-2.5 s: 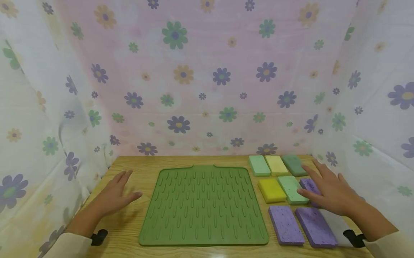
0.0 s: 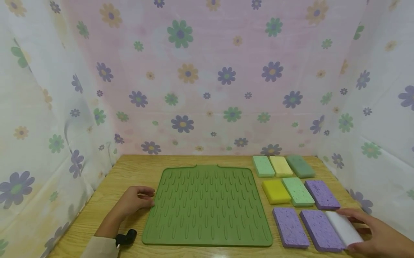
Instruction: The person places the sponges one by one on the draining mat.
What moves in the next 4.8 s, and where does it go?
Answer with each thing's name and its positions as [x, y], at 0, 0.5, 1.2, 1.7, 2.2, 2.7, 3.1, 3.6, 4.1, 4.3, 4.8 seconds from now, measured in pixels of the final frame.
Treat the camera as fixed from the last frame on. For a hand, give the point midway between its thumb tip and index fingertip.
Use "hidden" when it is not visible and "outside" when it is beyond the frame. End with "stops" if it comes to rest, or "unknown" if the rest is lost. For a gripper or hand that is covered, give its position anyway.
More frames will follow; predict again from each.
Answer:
white sponge: [344, 229] [345, 225] [321, 206] [302, 198] [282, 192] [267, 187] [252, 184] [236, 183] [220, 182] [215, 182] [206, 180]
right hand: [345, 223] [349, 221] [324, 203] [303, 197] [284, 192] [268, 189] [255, 187] [240, 185] [225, 184] [220, 184] [210, 182]

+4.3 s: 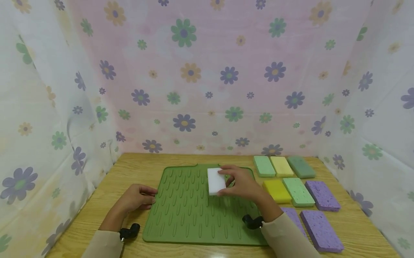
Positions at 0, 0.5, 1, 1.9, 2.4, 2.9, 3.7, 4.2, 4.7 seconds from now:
white sponge: [217, 181] [207, 179] [196, 178] [177, 180] [172, 178] stops
right hand: [221, 183] [211, 181] [199, 181] [181, 181] [176, 178] stops

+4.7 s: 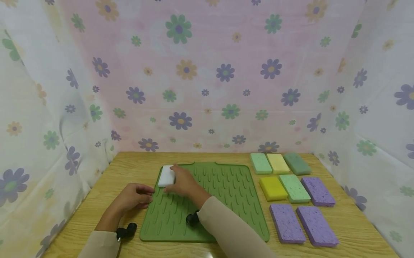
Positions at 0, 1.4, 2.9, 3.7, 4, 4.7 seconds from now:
right hand: [170, 178] [182, 188] [210, 195] [240, 198] [251, 200] [284, 200]

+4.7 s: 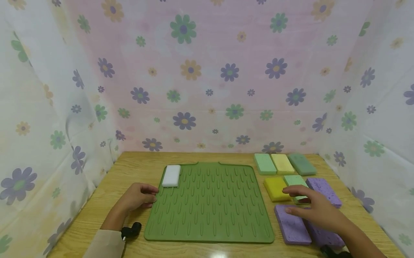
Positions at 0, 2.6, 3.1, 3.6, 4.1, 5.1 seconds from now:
purple sponge: [323, 229] [321, 226] [317, 219] [308, 211] [302, 207] [280, 202]
right hand: [289, 201] [326, 220] [320, 213] [311, 208] [304, 203] [282, 198]

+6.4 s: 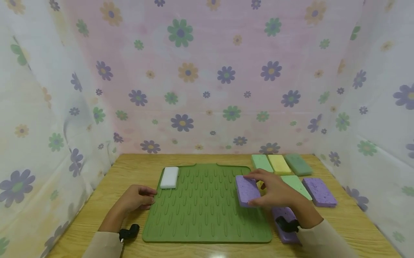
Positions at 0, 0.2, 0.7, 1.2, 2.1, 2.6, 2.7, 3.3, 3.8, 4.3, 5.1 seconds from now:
purple sponge: [248, 191] [243, 190] [232, 187] [218, 184] [202, 179] [197, 177] [196, 177] [190, 177] stops
right hand: [249, 189] [244, 188] [232, 186] [219, 183] [204, 179] [199, 177] [197, 178] [191, 177] stops

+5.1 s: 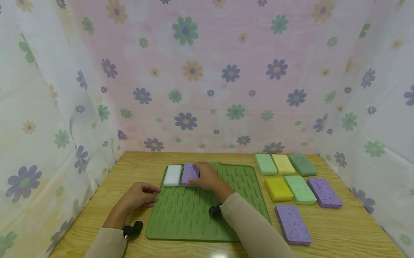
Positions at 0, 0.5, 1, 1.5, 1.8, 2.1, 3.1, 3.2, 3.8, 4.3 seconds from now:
right hand: [193, 174] [194, 175] [200, 177] [205, 181] [211, 182] [220, 183] [252, 195] [254, 196] [276, 203] [292, 204]

